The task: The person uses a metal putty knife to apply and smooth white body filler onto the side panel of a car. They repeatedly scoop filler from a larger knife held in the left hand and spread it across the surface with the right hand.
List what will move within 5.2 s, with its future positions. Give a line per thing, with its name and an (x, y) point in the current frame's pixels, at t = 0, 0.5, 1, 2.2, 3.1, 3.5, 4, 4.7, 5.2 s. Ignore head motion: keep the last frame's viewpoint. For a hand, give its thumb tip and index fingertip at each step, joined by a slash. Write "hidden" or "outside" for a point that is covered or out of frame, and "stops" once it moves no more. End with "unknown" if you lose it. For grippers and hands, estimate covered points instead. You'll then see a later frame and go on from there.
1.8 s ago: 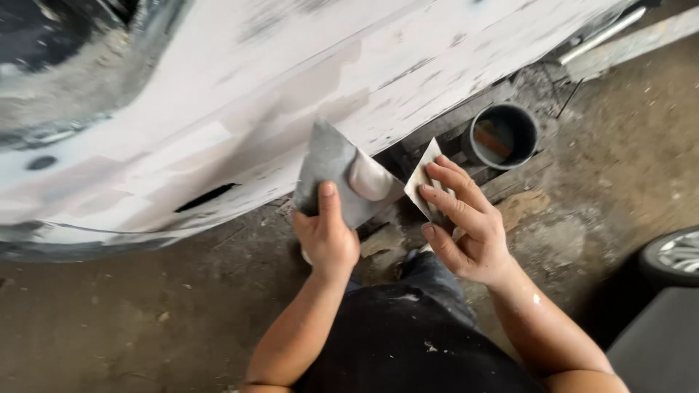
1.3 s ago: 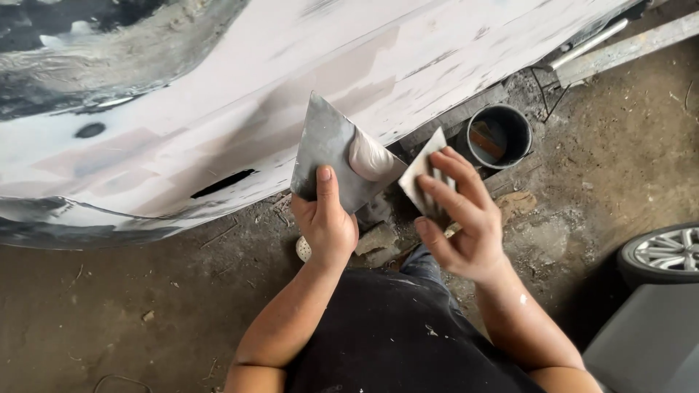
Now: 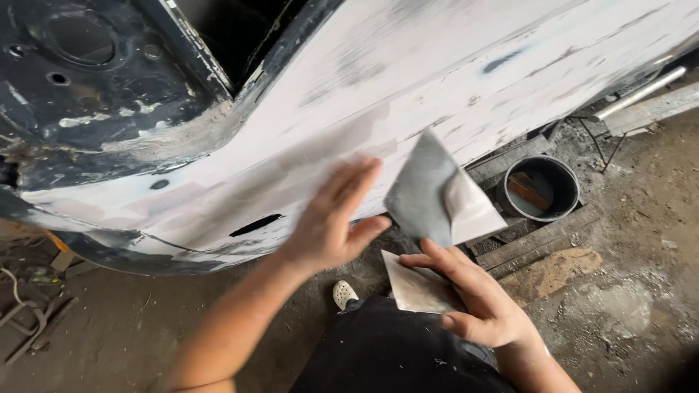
large metal putty knife: (439, 196) (445, 210) (440, 205) (425, 208) (399, 237) (373, 209) (310, 225) (319, 228) (319, 229)
small metal putty knife: (415, 285) (435, 285) (433, 277) (426, 290) (445, 253) (443, 227) (424, 152) (435, 137) (427, 154)
left hand: (386, 226)/(378, 165) (377, 127)/(418, 48) (359, 141)/(395, 62) (386, 250)/(410, 215) (379, 234)/(389, 222) (358, 217)/(368, 211) (292, 235)/(286, 211) (296, 236)/(302, 219) (294, 235)/(299, 217)
right hand: (444, 323)/(427, 242) (458, 322)/(437, 250) (456, 310)/(434, 241) (456, 323)/(426, 256) (459, 288)/(442, 258) (437, 264)/(438, 228) (414, 189)/(408, 159) (424, 172)/(419, 142) (418, 187)/(413, 158)

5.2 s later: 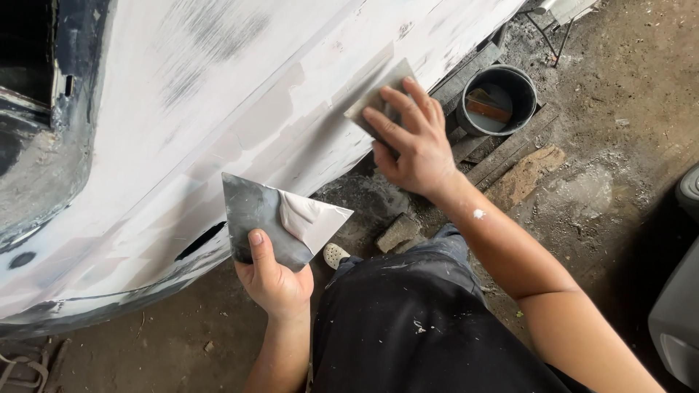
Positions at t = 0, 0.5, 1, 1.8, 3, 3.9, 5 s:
large metal putty knife: (280, 219) (284, 220) (317, 206) (353, 207) (453, 233) (505, 176) (421, 217)
small metal putty knife: (383, 103) (369, 106) (386, 203) (397, 230) (458, 159) (389, 162) (363, 210)
left hand: (252, 235)/(254, 212) (256, 233)/(256, 207) (295, 210)/(300, 195) (334, 208)/(337, 188) (425, 216)/(441, 209) (382, 178)/(367, 161) (336, 209)/(351, 193)
right hand: (382, 143)/(368, 110) (363, 143)/(347, 117) (404, 246)/(376, 220) (421, 275)/(395, 248) (517, 168)/(491, 151) (543, 182)/(542, 168) (422, 255)/(411, 215)

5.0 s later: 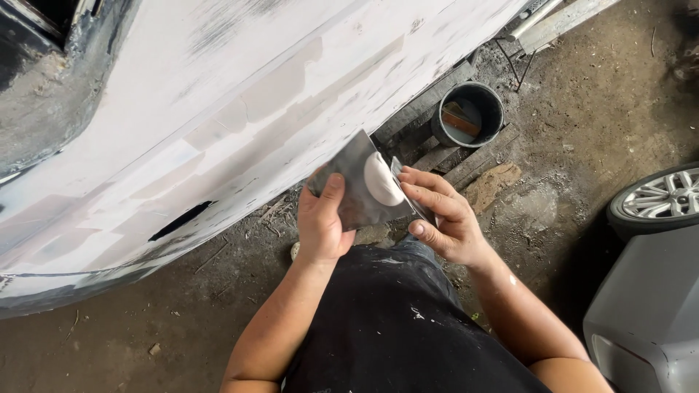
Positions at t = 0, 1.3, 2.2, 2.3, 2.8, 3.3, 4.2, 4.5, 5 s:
large metal putty knife: (413, 193) outside (315, 51) (283, 18) (278, 6) (341, 45) outside outside outside
small metal putty knife: (358, 183) (266, 189) (265, 191) (264, 193) (256, 197) (258, 196) (278, 187) (278, 186) (286, 192)
left hand: (333, 180)/(347, 167) (231, 196)/(235, 178) (230, 201)/(238, 186) (231, 202)/(239, 187) (224, 208)/(230, 192) (224, 205)/(228, 190) (246, 189)/(253, 181) (247, 189)/(253, 180) (257, 191)/(266, 171)
right hand: (411, 229)/(403, 191) (327, 22)/outside (318, 103)/(277, 76) (293, 85)/(248, 66) (279, 75)/(231, 55) (343, 97)/(306, 64) outside (375, 17)/outside outside

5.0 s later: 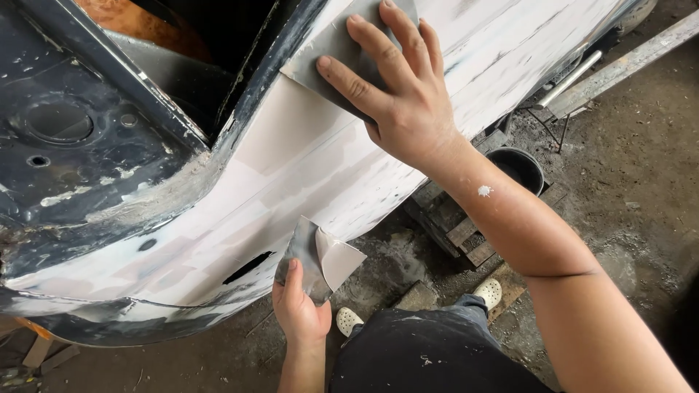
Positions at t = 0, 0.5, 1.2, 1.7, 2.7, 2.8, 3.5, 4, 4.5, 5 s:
large metal putty knife: (349, 52) (389, 105) (384, 222) (400, 249) (409, 30) (392, 6) (445, 48) (434, 195) (440, 156) (472, 47)
small metal putty knife: (319, 259) (313, 255) (355, 251) (358, 241) (314, 245) (314, 242) (320, 239) (344, 215) (304, 230) (317, 241)
left hand: (294, 261)/(300, 241) (288, 265)/(293, 235) (342, 249)/(349, 230) (348, 240)/(346, 224) (291, 256)/(288, 235) (290, 253)/(285, 233) (294, 243)/(300, 225) (310, 224)/(316, 203) (286, 243)/(277, 222) (293, 247)/(286, 233)
right hand: (368, 92)/(324, 71) (382, 135)/(347, 123) (392, 257)/(372, 227) (413, 277)/(388, 258) (412, 74)/(396, 35) (416, 45)/outside (438, 93)/(423, 56) (445, 231)/(412, 200) (431, 196)/(409, 180) (464, 83)/(452, 52)

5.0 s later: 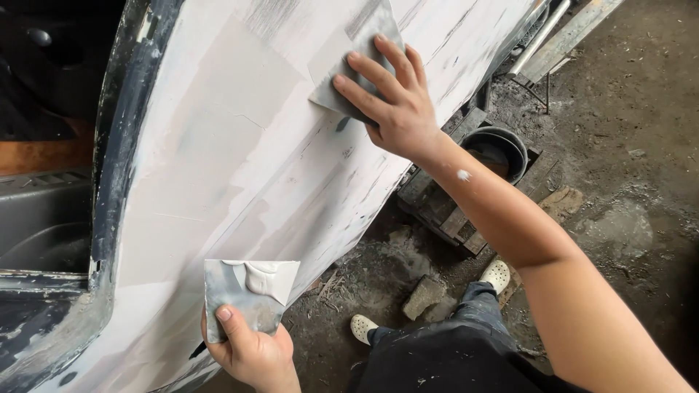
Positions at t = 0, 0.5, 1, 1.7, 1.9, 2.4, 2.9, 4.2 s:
large metal putty knife: (358, 68) (381, 52) (396, 23) (378, 141) (344, 192) (430, 52) (344, 247) hidden
small metal putty knife: (249, 296) (260, 288) (274, 282) (302, 188) (290, 204) (201, 299) (270, 260) (241, 285)
left hand: (220, 313)/(216, 295) (233, 302)/(232, 285) (248, 290)/(252, 272) (277, 205)/(275, 177) (277, 219)/(280, 189) (169, 324)/(161, 305) (241, 277)/(243, 244) (211, 299)/(212, 279)
right hand: (366, 100)/(334, 81) (381, 80)/(358, 59) (396, 47)/(383, 24) (379, 170)/(361, 151) (358, 220)/(327, 206) (430, 85)/(436, 31) (360, 255)/(316, 241) outside/(414, 19)

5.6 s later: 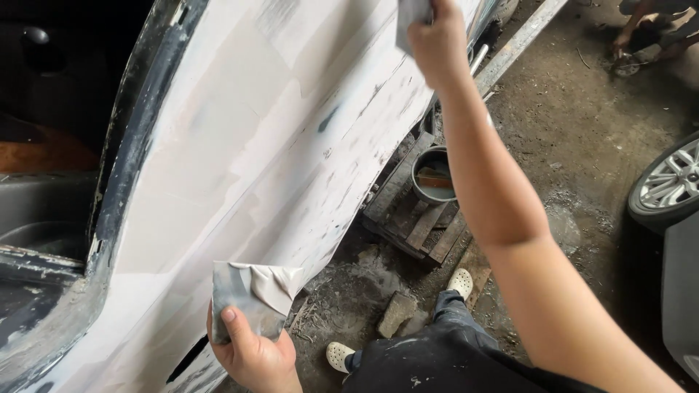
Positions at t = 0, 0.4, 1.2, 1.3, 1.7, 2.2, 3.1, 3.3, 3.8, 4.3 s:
large metal putty knife: (413, 20) (387, 48) (318, 125) (380, 79) (349, 93) (310, 112) (339, 274) (337, 266) (383, 217) (367, 219)
small metal putty knife: (253, 298) (255, 299) (265, 292) (266, 292) (267, 300) (270, 292) (290, 282) (278, 273) (294, 263) (154, 235)
left hand: (225, 311)/(234, 292) (228, 309)/(233, 289) (236, 303)/(239, 282) (238, 304)/(242, 283) (240, 308)/(246, 288) (242, 303)/(243, 281) (282, 292)/(278, 267) (264, 293)/(257, 268) (265, 278)/(267, 252) (134, 259)/(125, 242)
right hand: (418, 32)/outside (402, 2)/(396, 17) (330, 157)/(314, 113) (375, 95)/(371, 58) outside/(410, 16) (329, 126)/(307, 101) (352, 301)/(309, 305) (359, 294)/(322, 292) (392, 244)/(362, 223) (377, 245)/(352, 218)

